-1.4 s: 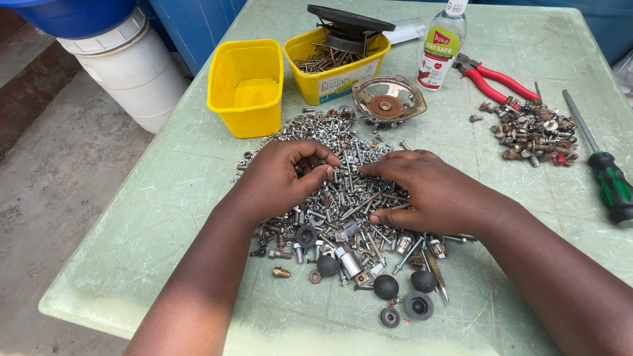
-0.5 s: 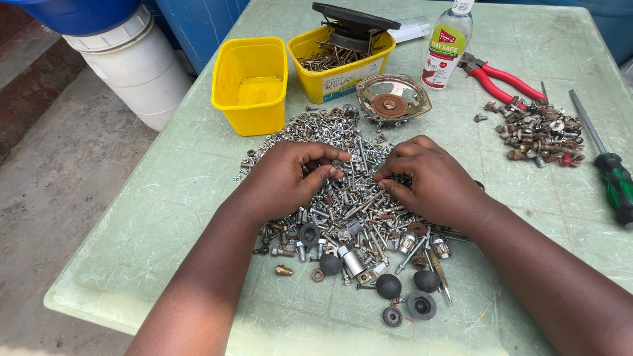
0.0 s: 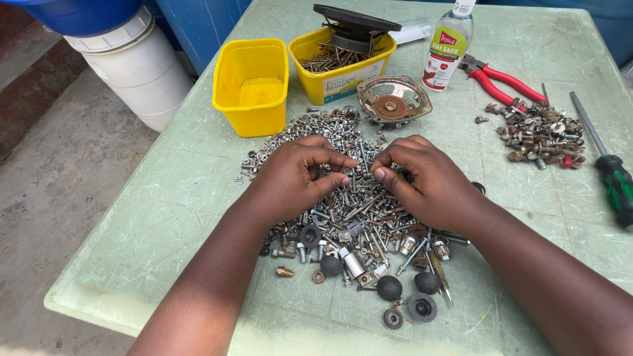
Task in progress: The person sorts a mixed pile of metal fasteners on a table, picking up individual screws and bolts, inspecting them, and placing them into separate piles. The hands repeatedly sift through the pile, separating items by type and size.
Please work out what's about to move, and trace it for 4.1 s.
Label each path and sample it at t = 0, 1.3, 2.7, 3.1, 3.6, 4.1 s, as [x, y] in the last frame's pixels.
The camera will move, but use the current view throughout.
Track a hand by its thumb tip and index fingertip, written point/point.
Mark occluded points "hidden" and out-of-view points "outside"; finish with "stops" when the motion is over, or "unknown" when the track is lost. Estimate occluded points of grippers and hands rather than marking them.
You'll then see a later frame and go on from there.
left hand: [346, 175]/[355, 162] [354, 188]/[357, 180] [324, 169]/[323, 168] [316, 177]/[318, 171] [313, 173]/[315, 168] [301, 176]/[303, 168]
right hand: [376, 169]/[376, 173] [374, 226]/[378, 219] [387, 185]/[376, 164] [386, 183]/[372, 176] [356, 215]/[346, 217] [360, 212]/[361, 213]

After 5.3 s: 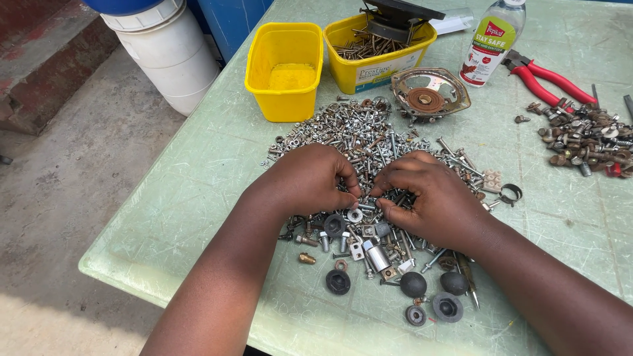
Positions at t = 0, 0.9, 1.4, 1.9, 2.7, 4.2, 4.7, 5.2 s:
handful of metal bolts: hidden hidden hidden [367, 200] [390, 172] [444, 160] [422, 175] [429, 183]
left hand: [352, 198]/[352, 196] [351, 201]/[350, 205] [355, 205]/[352, 205] [353, 201]/[352, 205] [376, 162]/[381, 158] [383, 168]/[393, 156] [416, 191]/[410, 185] [341, 152]/[329, 154]
right hand: [377, 201]/[380, 197] [376, 199]/[358, 185] [376, 203]/[366, 196] [370, 203]/[369, 195] [402, 169]/[388, 152] [465, 105]/[421, 145] [430, 133]/[419, 152] [427, 128]/[405, 162]

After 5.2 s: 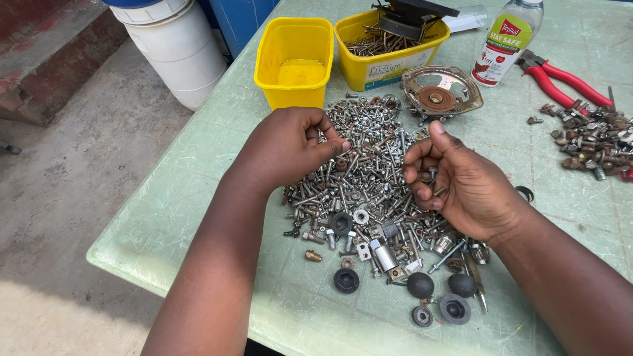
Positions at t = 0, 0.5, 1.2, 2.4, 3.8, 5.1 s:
handful of metal bolts: [435, 181] [447, 167] [446, 171] [432, 170] stops
left hand: [347, 148]/[335, 150] [343, 191]/[328, 187] [314, 238]/[316, 230] [307, 213]/[289, 222] [411, 168]/[416, 161] [396, 163]/[397, 157]
right hand: [435, 125]/[412, 159] [487, 103]/[429, 144] [495, 99]/[422, 144] [477, 104]/[416, 145] [471, 104]/[405, 145] [469, 108]/[400, 146]

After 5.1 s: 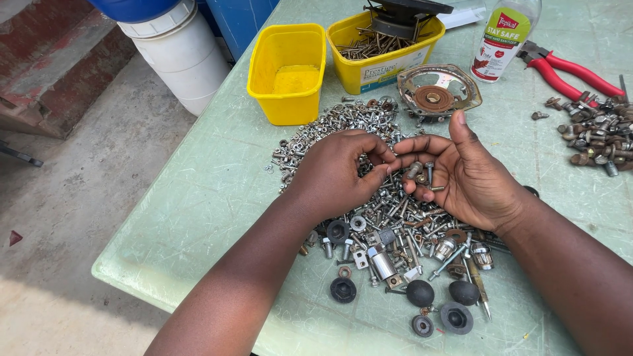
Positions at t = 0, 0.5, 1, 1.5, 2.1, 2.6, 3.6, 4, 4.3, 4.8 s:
left hand: [388, 169]/[390, 162] [380, 172]/[377, 166] [376, 197]/[371, 183] [372, 211]/[370, 187] [375, 207]/[368, 186] [374, 206]/[370, 198] [369, 209]/[365, 197] [354, 203]/[355, 204] [349, 193]/[351, 181] [365, 181]/[357, 166]

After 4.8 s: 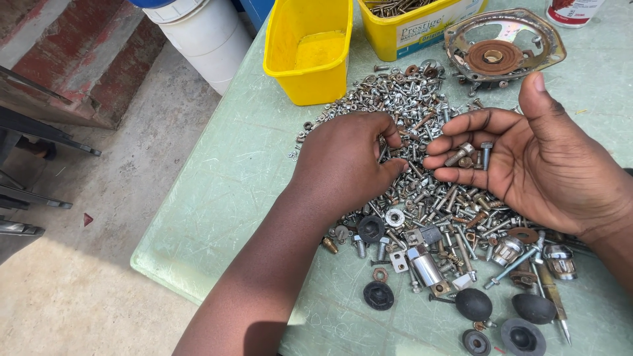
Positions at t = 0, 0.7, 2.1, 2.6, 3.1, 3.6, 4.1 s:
handful of metal bolts: [470, 156] [468, 151] [469, 149] [476, 135] [489, 139] stops
left hand: [404, 166]/[394, 148] [398, 152]/[397, 143] [408, 152]/[415, 141] [428, 162]/[420, 153] [412, 184]/[427, 169] [390, 111]/[415, 106] [378, 123]/[384, 129]
right hand: [536, 74]/[446, 132] [530, 71]/[442, 127] [528, 68]/[442, 125] [570, 44]/[458, 105] [560, 45]/[462, 113] [560, 42]/[464, 108] [558, 48]/[465, 110]

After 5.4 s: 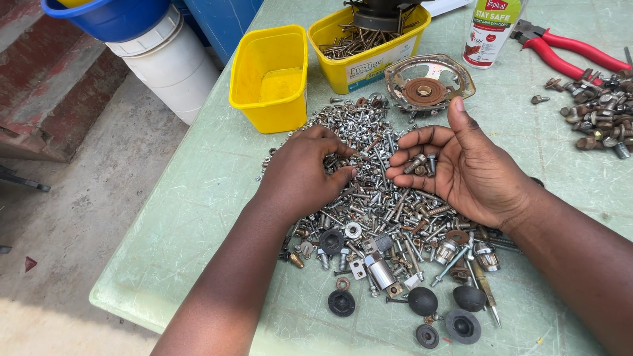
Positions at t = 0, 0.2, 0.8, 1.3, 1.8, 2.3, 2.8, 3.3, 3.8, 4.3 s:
handful of metal bolts: [420, 165] [420, 165] [422, 164] [419, 163] [420, 163] [419, 162] [419, 162] [434, 149] [610, 58] hidden
left hand: [354, 172]/[351, 154] [355, 176]/[352, 160] [354, 183]/[346, 170] [357, 171]/[356, 169] [318, 139]/[326, 136] [311, 141]/[308, 145] [311, 139]/[311, 143] [325, 147]/[327, 150] [331, 159]/[326, 155] [338, 162]/[330, 158]
right hand: [458, 99]/[400, 144] [459, 99]/[401, 144] [457, 98]/[401, 143] [457, 97]/[399, 142] [456, 97]/[398, 142] [456, 97]/[398, 142] [454, 98]/[397, 142] [458, 88]/[414, 125] outside/[613, 23] outside

